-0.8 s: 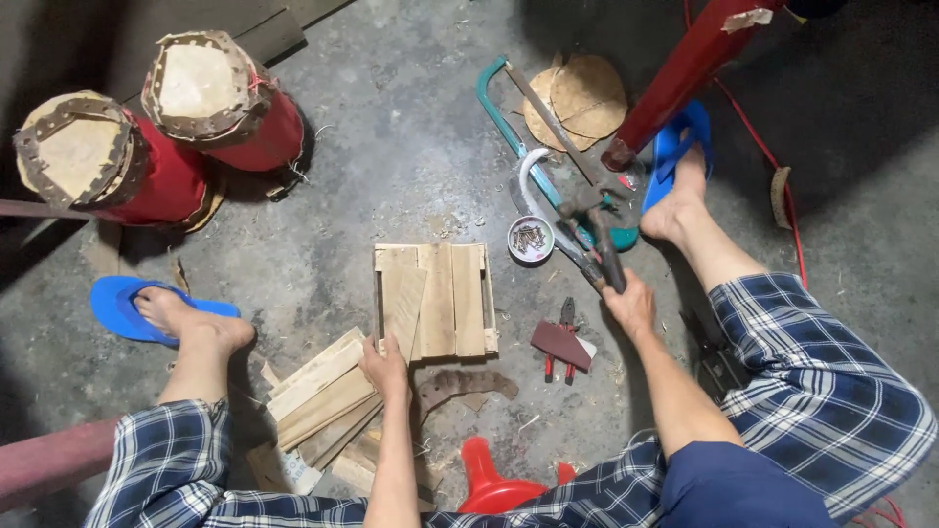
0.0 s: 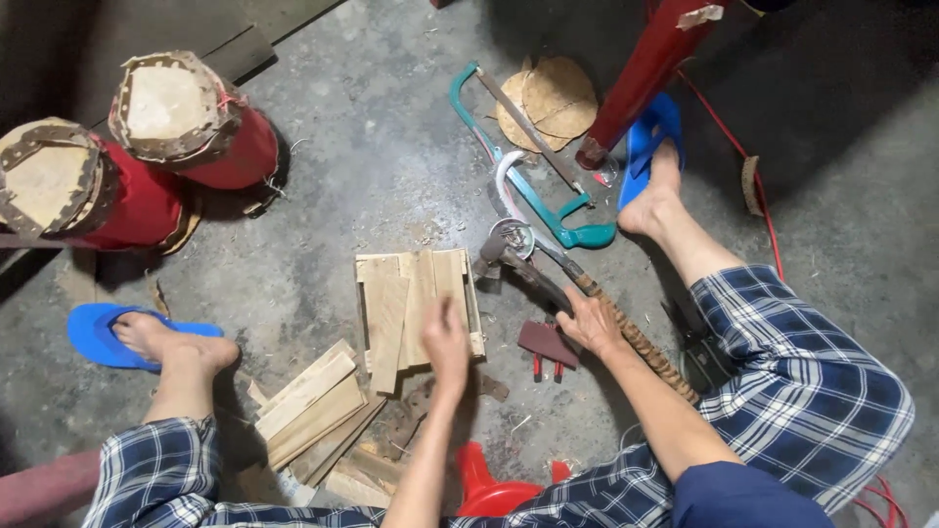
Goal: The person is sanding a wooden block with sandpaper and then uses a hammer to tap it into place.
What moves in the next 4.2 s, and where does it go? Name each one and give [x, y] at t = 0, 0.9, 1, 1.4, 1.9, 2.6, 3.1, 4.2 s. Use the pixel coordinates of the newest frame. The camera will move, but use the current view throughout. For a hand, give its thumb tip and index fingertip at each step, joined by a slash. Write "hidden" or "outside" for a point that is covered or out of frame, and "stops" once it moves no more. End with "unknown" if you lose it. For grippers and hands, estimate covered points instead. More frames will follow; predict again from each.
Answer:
claw hammer: [531, 274] [477, 324] [477, 325] [482, 333] [488, 333] [467, 329] [476, 322] [484, 303]
thin red saw blade: hidden [543, 267] [546, 261] [615, 129] [568, 211] [451, 222] [495, 266] [524, 268]
red-handled pliers: [549, 356] [549, 356] [549, 356] [549, 356] [549, 356] [549, 356] [536, 352] [545, 331]
wooden slat panel: [418, 308] [418, 308] [418, 308] [418, 308] [418, 308] [391, 314] [376, 319] [376, 319]
left hand: [463, 305]/[458, 293] [496, 315]/[484, 311] [496, 319]/[485, 313] [498, 327]/[485, 319] [508, 325]/[476, 313] [478, 321]/[456, 313] [486, 316]/[464, 307] [477, 333]/[461, 324]
right hand: [562, 315]/[567, 305] [533, 274]/[556, 271] [546, 292]/[562, 281] [608, 223]/[597, 223] [563, 275]/[576, 265] [470, 258]/[460, 257] [530, 296]/[538, 306] [572, 235]/[584, 243]

